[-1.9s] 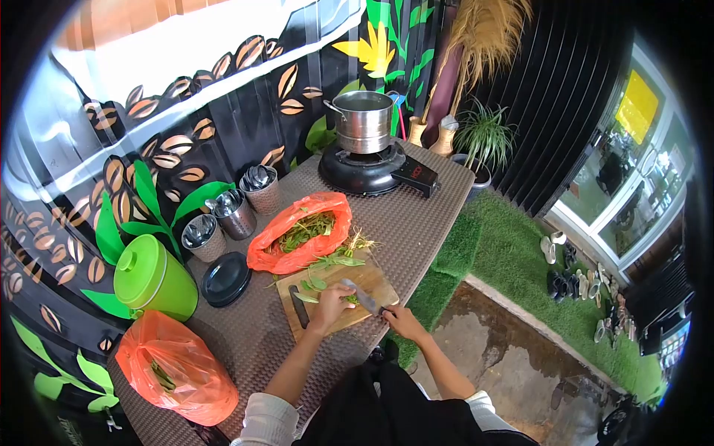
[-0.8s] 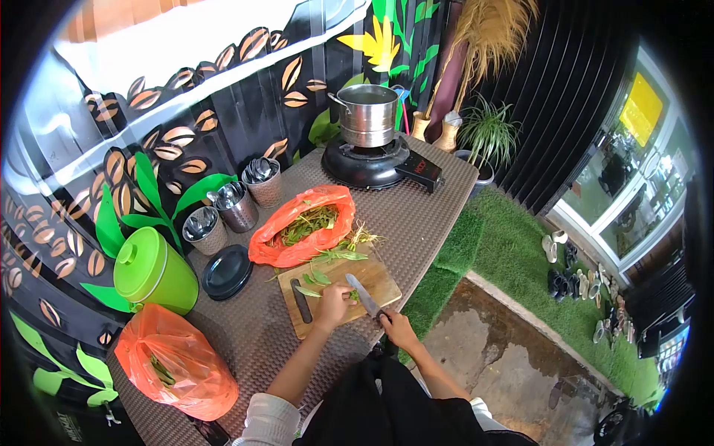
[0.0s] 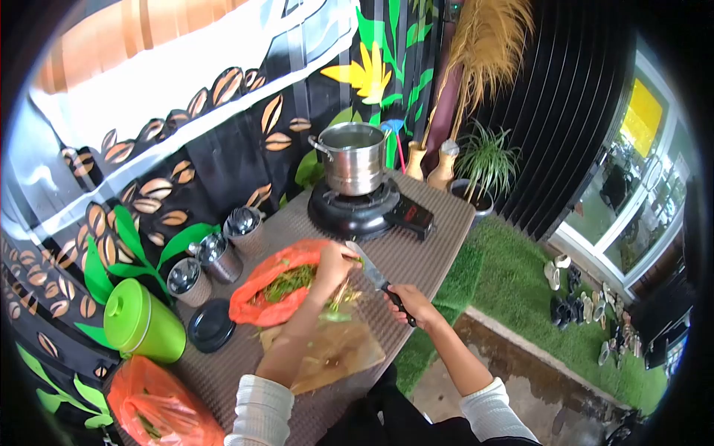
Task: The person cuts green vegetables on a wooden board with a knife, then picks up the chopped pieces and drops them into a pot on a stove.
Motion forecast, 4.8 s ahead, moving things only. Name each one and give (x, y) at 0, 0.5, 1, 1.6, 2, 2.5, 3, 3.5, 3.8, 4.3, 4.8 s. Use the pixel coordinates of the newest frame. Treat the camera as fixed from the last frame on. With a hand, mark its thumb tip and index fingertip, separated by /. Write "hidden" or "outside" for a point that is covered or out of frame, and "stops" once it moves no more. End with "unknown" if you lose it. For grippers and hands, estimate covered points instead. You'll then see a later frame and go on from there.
kitchen knife with black handle: (377, 280) (380, 128) (378, 128) (382, 136) (375, 196) (349, 349) (351, 369) (352, 365) (352, 366) (374, 301) (383, 141)
handful of chopped green vegetables: (353, 260) (368, 134) hidden hidden hidden hidden hidden hidden hidden hidden hidden
small bunch of chopped greens: hidden hidden hidden hidden hidden (317, 363) (311, 355) (323, 359) (324, 356) (337, 301) (357, 136)
left hand: (360, 262)/(358, 253) (368, 122)/(366, 118) (365, 134)/(365, 132) (361, 145)/(366, 131) (338, 194)/(339, 189) (306, 351)/(308, 348) (308, 348)/(309, 343) (330, 357)/(327, 351) (326, 351)/(328, 347) (340, 298)/(338, 298) (358, 134)/(357, 130)
right hand: (392, 284)/(388, 295) (392, 135)/(391, 143) (389, 133)/(386, 141) (393, 142)/(388, 149) (389, 201)/(382, 209) (370, 354)/(370, 357) (374, 376)/(374, 372) (370, 374)/(365, 381) (369, 376)/(363, 383) (392, 308)/(380, 317) (392, 145)/(386, 152)

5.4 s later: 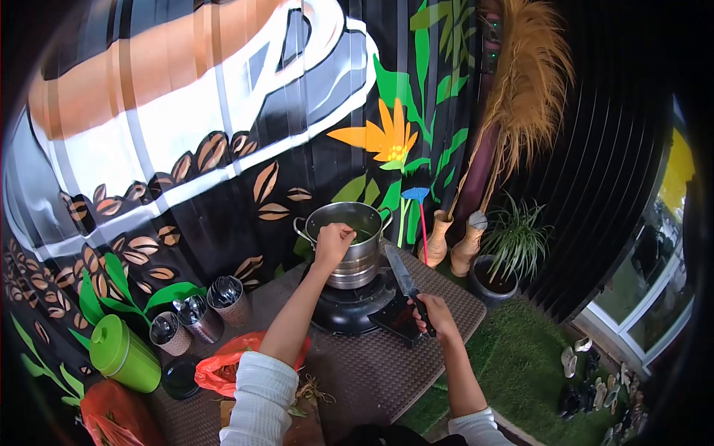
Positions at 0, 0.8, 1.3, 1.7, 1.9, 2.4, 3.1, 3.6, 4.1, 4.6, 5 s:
kitchen knife with black handle: (406, 283) (314, 430) outside outside outside outside outside outside stops
green vegetable stems: hidden (239, 437) (244, 440) outside outside outside stops
left hand: (349, 233)/(351, 228) (243, 413)/(247, 407) (249, 436)/(248, 432) (272, 445)/(273, 443) outside/(281, 445) stops
right hand: (420, 293)/(410, 302) (328, 441)/(319, 443) outside outside outside outside outside outside outside outside outside

